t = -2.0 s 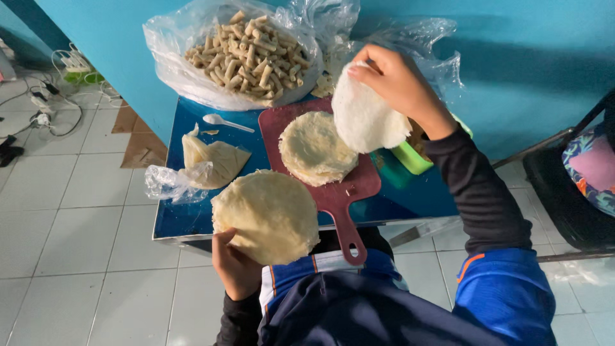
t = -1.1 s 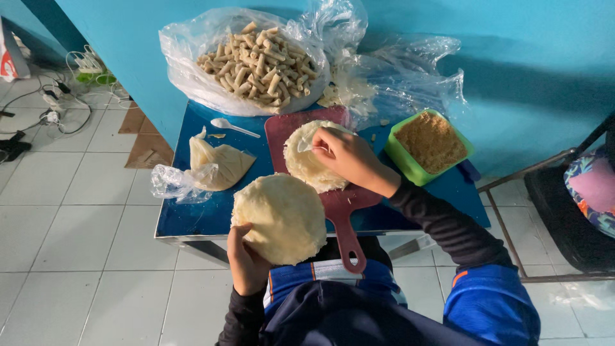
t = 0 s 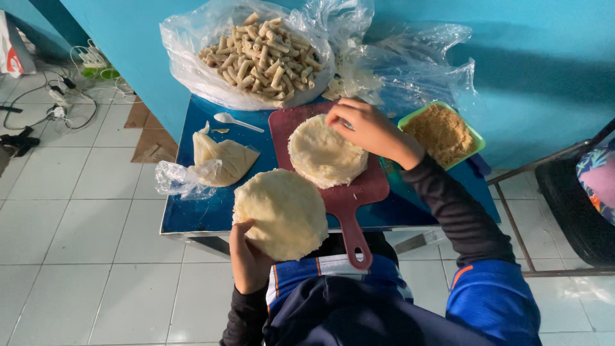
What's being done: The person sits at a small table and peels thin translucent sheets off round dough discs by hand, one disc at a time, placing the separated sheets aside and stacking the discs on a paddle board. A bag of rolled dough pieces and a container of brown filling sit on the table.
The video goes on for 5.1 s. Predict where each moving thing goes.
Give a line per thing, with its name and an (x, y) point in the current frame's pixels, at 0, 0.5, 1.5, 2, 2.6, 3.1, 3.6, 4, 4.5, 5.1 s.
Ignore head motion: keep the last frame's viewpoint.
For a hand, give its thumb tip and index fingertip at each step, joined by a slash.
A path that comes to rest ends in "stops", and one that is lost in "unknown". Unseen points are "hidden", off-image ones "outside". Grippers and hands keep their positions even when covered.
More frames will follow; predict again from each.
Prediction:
stack of round dough wrappers: (281, 214) (275, 198) (306, 185) (309, 186) (320, 190) (319, 190) (315, 189) (319, 189) (322, 190) (327, 193)
left hand: (253, 229)/(256, 215) (240, 208)/(258, 192) (310, 220)/(298, 182) (296, 215)/(298, 183) (321, 218)/(323, 194) (321, 217)/(325, 194) (325, 224)/(326, 200) (338, 230)/(329, 199) (334, 225)/(328, 196) (332, 224)/(326, 189)
right hand: (333, 130)/(331, 125) (348, 165)/(348, 160) (336, 220)/(332, 210) (348, 226)/(348, 214) (339, 213)/(335, 208) (348, 216)/(341, 210) (349, 227)/(351, 220) (349, 220)/(347, 213) (350, 235)/(345, 217) (347, 211)/(344, 201)

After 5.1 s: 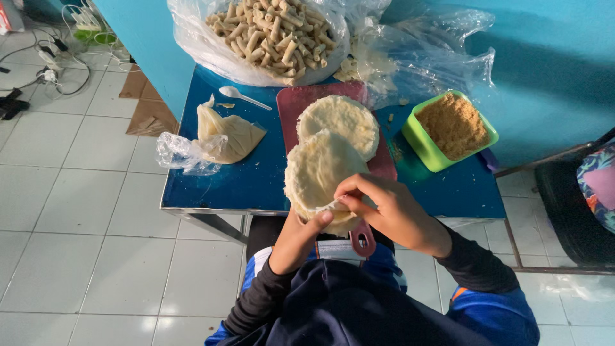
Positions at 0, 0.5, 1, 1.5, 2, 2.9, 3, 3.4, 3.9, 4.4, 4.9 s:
stack of round dough wrappers: (324, 183) (322, 186) (323, 188) (319, 184) (329, 190) (323, 203) (323, 205) (322, 214) (304, 205) (273, 199) (276, 197)
thin translucent dough sheet: hidden (326, 172) (326, 174) (325, 173) (338, 171) (343, 186) (351, 185) (349, 192) (385, 141) (380, 87) (336, 131)
left hand: (327, 214)/(323, 179) (313, 203)/(312, 182) (316, 206)/(313, 187) (310, 203)/(303, 176) (312, 198)/(302, 175) (305, 193)/(301, 175) (300, 192)/(301, 177) (296, 201)/(304, 177) (273, 190)/(286, 179) (236, 188)/(252, 174) (240, 187)/(255, 175)
right hand: (343, 202)/(341, 192) (349, 192)/(346, 182) (345, 199)/(337, 189) (323, 206)/(322, 184) (371, 180)/(356, 163) (347, 173)/(343, 166) (359, 162)/(356, 158) (349, 174)/(351, 164) (403, 110)/(414, 108) (377, 59)/(385, 57) (332, 136)/(334, 133)

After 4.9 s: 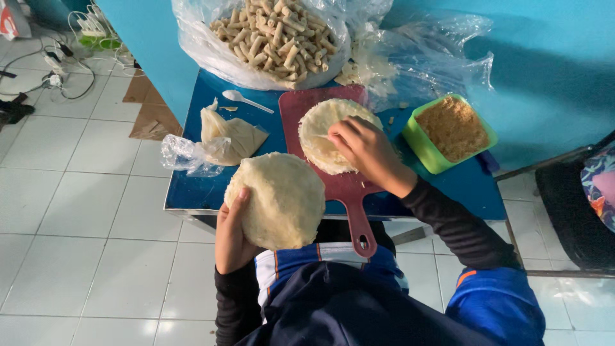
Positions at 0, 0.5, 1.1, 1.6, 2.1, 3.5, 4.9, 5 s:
stack of round dough wrappers: (277, 201) (284, 190) (299, 180) (305, 183) (302, 187) (327, 197) (279, 202) (279, 205)
thin translucent dough sheet: hidden hidden hidden hidden (319, 178) (334, 170) (401, 101) (388, 80)
left hand: (241, 191)/(256, 178) (249, 187)/(268, 174) (285, 205)/(294, 173) (293, 202)/(297, 170) (294, 201)/(292, 177) (306, 185)/(312, 177) (239, 196)/(259, 181) (240, 199)/(260, 186)
right hand: (333, 140)/(335, 136) (320, 149)/(323, 144) (300, 228)/(309, 200) (318, 206)/(318, 197) (336, 169)/(333, 166) (339, 172)/(342, 164) (415, 60)/(413, 65) (393, 59)/(393, 57)

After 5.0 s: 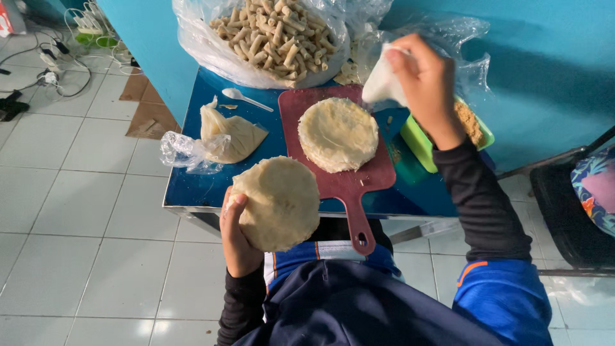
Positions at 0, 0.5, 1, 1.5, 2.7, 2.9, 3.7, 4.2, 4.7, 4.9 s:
stack of round dough wrappers: (277, 204) (277, 205) (284, 193) (313, 187) (322, 197) (323, 197) (295, 200) (275, 196) (274, 195) (283, 191)
thin translucent dough sheet: (386, 79) (336, 133) (338, 131) (338, 131) (338, 131) (338, 131) (338, 131) (338, 131) hidden hidden
thin translucent dough sheet: hidden hidden hidden hidden (323, 172) (324, 171) (390, 137) (351, 69) (333, 136) (341, 132)
left hand: (237, 197)/(258, 184) (240, 197)/(258, 184) (249, 192)/(262, 173) (294, 197)/(299, 187) (311, 201)/(302, 170) (318, 198)/(306, 171) (261, 204)/(271, 181) (259, 205)/(250, 197) (250, 202)/(251, 183) (256, 195)/(258, 167)
right hand: (391, 57)/(392, 56) (327, 149)/(331, 143) (357, 113)/(351, 114) (320, 202)/(318, 170) (342, 160)/(337, 159) (333, 165)/(332, 156) (401, 102)/(401, 102) (351, 85)/(351, 79) (335, 155)/(333, 150) (331, 159)/(334, 150)

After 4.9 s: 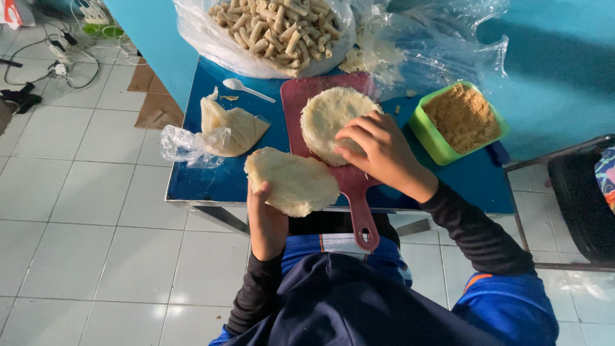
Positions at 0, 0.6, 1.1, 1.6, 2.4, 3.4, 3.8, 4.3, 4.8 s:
stack of round dough wrappers: (291, 182) (310, 183) (316, 187) (319, 187) (331, 171) (335, 182) (333, 189) (332, 191) (317, 191)
left hand: (264, 186)/(266, 158) (311, 205)/(294, 166) (312, 201)/(301, 166) (312, 203)/(301, 169) (311, 196)/(304, 155) (334, 214)/(331, 191) (336, 211)/(331, 188) (346, 205)/(322, 173) (341, 207)/(332, 189)
right hand: (339, 150)/(342, 140) (324, 205)/(324, 182) (335, 186)/(333, 179) (341, 173)/(335, 167) (353, 212)/(354, 211) (356, 220)/(358, 204) (370, 182)/(372, 176) (360, 196)/(349, 174) (333, 181)/(337, 168)

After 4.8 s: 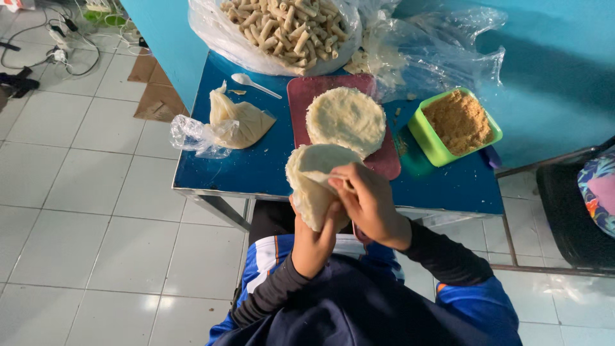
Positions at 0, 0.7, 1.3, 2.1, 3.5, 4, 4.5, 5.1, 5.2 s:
stack of round dough wrappers: (312, 190) (271, 197) (255, 184) (308, 175) (317, 169) (324, 145) (317, 126) (354, 125) (355, 122)
thin translucent dough sheet: (328, 168) (369, 128) (335, 149) (340, 166) stops
left hand: (335, 206)/(327, 189) (246, 208)/(236, 185) (233, 188)/(225, 166) (291, 193)/(280, 160) (328, 196)/(326, 172) (328, 169)/(334, 146) (333, 153)/(334, 136) (353, 145)/(359, 123) (357, 147)/(358, 112)
right hand: (328, 180)/(333, 168) (373, 89)/(384, 105) (332, 176)/(331, 164) (348, 193)/(348, 176) (340, 183)/(342, 176) (337, 168)/(347, 147) (348, 141)/(339, 124) (380, 108)/(384, 99) (385, 99)/(390, 94)

